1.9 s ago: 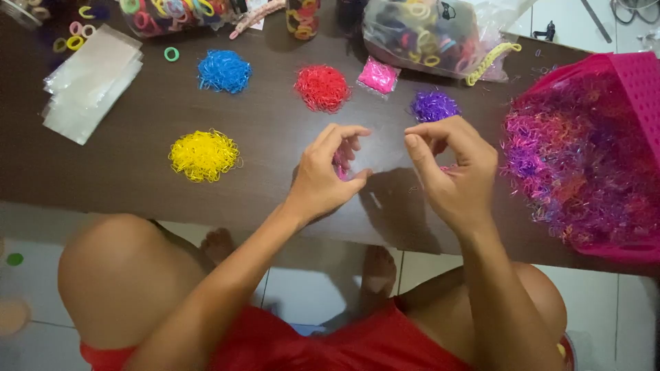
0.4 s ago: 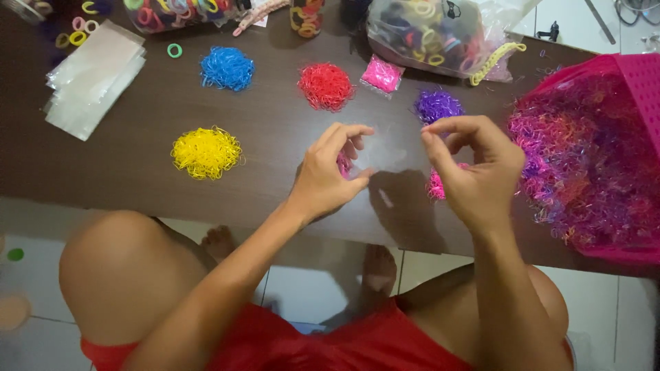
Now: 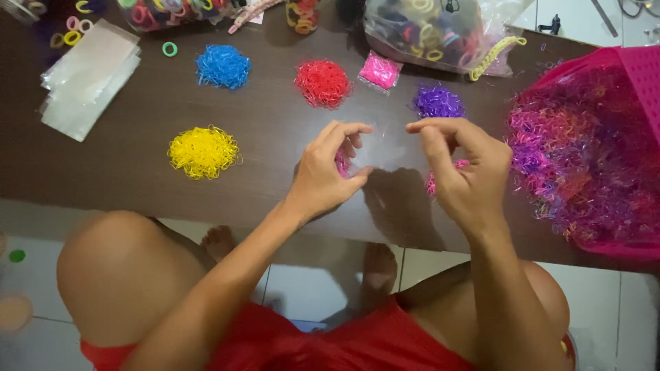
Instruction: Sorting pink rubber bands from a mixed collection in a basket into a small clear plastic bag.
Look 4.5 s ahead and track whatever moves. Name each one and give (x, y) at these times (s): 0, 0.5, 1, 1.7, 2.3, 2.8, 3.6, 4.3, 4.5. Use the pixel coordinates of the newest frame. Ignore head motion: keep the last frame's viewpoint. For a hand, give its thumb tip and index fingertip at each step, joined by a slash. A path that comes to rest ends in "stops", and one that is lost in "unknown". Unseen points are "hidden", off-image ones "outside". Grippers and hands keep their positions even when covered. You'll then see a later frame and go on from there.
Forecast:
right hand: (426, 126)/(412, 128) (471, 175)/(460, 154) (476, 196)/(468, 166) (479, 176)/(474, 162) (439, 169)/(430, 156) (422, 167)/(414, 158) (413, 181)/(410, 167) (414, 166)/(413, 165) (409, 172)/(408, 170)

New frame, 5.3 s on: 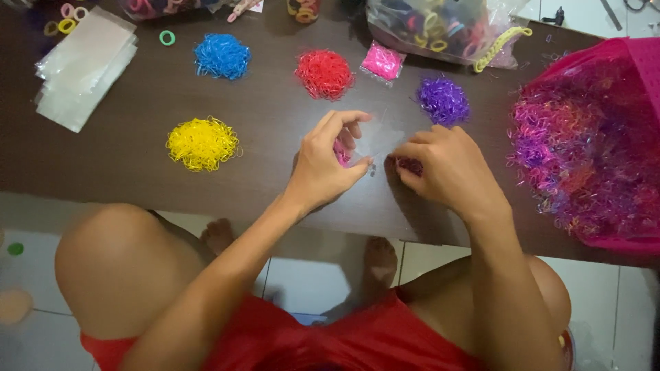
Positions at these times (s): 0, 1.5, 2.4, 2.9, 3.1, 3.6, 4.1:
small clear plastic bag with pink rubber bands: (364, 143) (365, 146) (383, 140) (380, 143) (378, 143) stops
left hand: (369, 161)/(367, 118) (367, 165)/(368, 121) (369, 152)/(364, 103) (368, 153)/(365, 122) (366, 150)/(360, 122) (365, 152)/(354, 118) (368, 149)/(360, 125)
right hand: (402, 175)/(401, 162) (408, 132)/(394, 129) (403, 142)/(393, 147) (399, 147)/(390, 140) (402, 143)/(389, 144) stops

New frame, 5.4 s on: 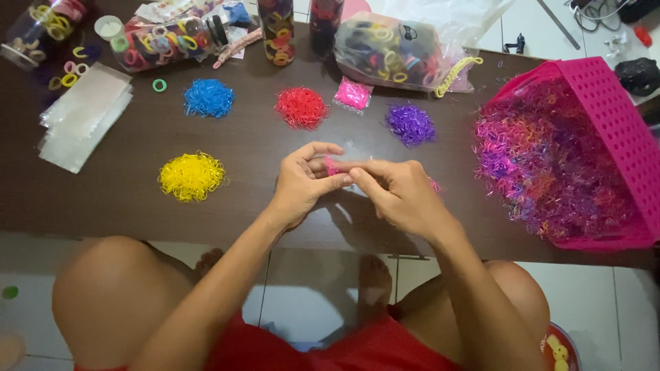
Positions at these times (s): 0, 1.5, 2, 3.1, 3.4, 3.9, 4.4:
small clear plastic bag with pink rubber bands: (351, 170) (353, 168) (353, 167) (298, 136) (302, 137) (304, 140) (328, 157)
left hand: (351, 181)/(341, 152) (345, 165)/(342, 159) (342, 162)/(341, 162) (326, 152)/(298, 114) (330, 155)/(303, 116) (330, 155)/(303, 117) (344, 177)/(327, 129)
right hand: (360, 173)/(345, 174) (373, 157)/(355, 162) (378, 151)/(357, 157) (386, 187)/(387, 171) (385, 181)/(382, 179) (399, 174)/(404, 173) (372, 178)/(382, 180)

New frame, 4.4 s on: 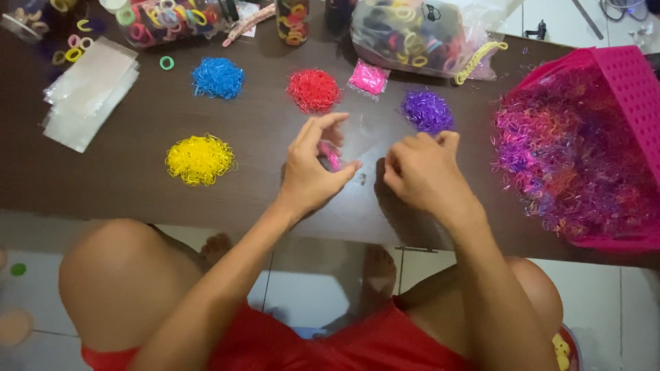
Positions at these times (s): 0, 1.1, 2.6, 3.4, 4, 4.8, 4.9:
small clear plastic bag with pink rubber bands: (343, 143) (357, 158) (369, 153) (368, 160) (371, 155) (324, 128) (325, 129)
left hand: (359, 165)/(344, 114) (376, 185)/(364, 120) (372, 170)/(369, 148) (370, 177)/(368, 124) (361, 168)/(366, 128) (343, 150)/(325, 104) (344, 150)/(325, 105)
right hand: (387, 167)/(397, 170) (369, 164)/(362, 166) (391, 155)/(373, 155) (381, 155)/(360, 154) (411, 127)/(393, 129) (410, 190)/(408, 176) (408, 186)/(406, 179)

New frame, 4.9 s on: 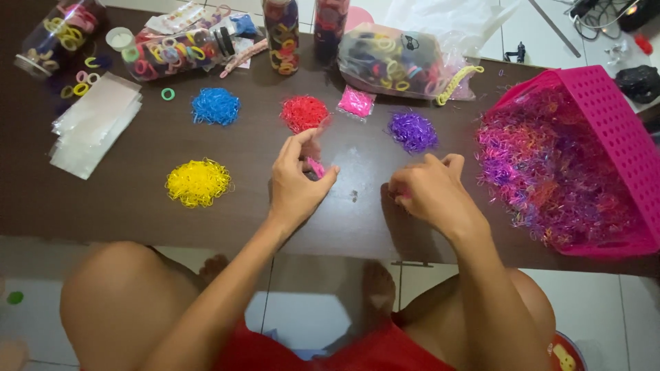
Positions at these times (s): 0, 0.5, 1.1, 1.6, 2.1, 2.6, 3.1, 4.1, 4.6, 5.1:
small clear plastic bag with pink rubber bands: (318, 153) (321, 157) (328, 164) (330, 163) (339, 165) (348, 169) (340, 166) (342, 166) (319, 156) (298, 133)
left hand: (336, 172)/(317, 131) (336, 173)/(319, 132) (340, 178)/(327, 136) (341, 179)/(330, 137) (343, 181)/(338, 140) (343, 186)/(345, 145) (341, 182)/(335, 138) (344, 184)/(341, 141) (340, 177)/(322, 129) (326, 153)/(297, 118)
right hand: (399, 204)/(397, 197) (398, 187)/(395, 193) (390, 202)/(393, 193) (392, 205)/(396, 203) (386, 192)/(388, 192) (392, 156)/(394, 160) (403, 143)/(393, 143) (381, 154)/(380, 151) (375, 151)/(380, 134) (318, 203)/(316, 194)

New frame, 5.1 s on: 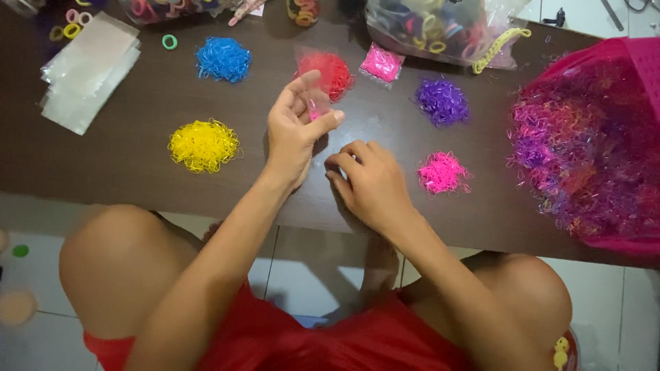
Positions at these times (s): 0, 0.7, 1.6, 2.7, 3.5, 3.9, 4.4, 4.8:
small clear plastic bag with pink rubber bands: (315, 93) (366, 132) (378, 117) (372, 141) (380, 150) (379, 145) (374, 137) (372, 138)
left hand: (344, 118)/(314, 74) (365, 157)/(370, 104) (365, 130)/(351, 84) (379, 147)/(380, 138) (374, 144)/(374, 143) (372, 136)/(368, 144) (359, 130)/(351, 139) (351, 137)/(352, 140)
right hand: (332, 173)/(330, 163) (411, 110)/(409, 114) (405, 123)/(403, 132) (386, 151)/(363, 150) (400, 150)/(382, 160) (400, 138)/(388, 161) (394, 130)/(390, 155) (399, 129)/(407, 128)

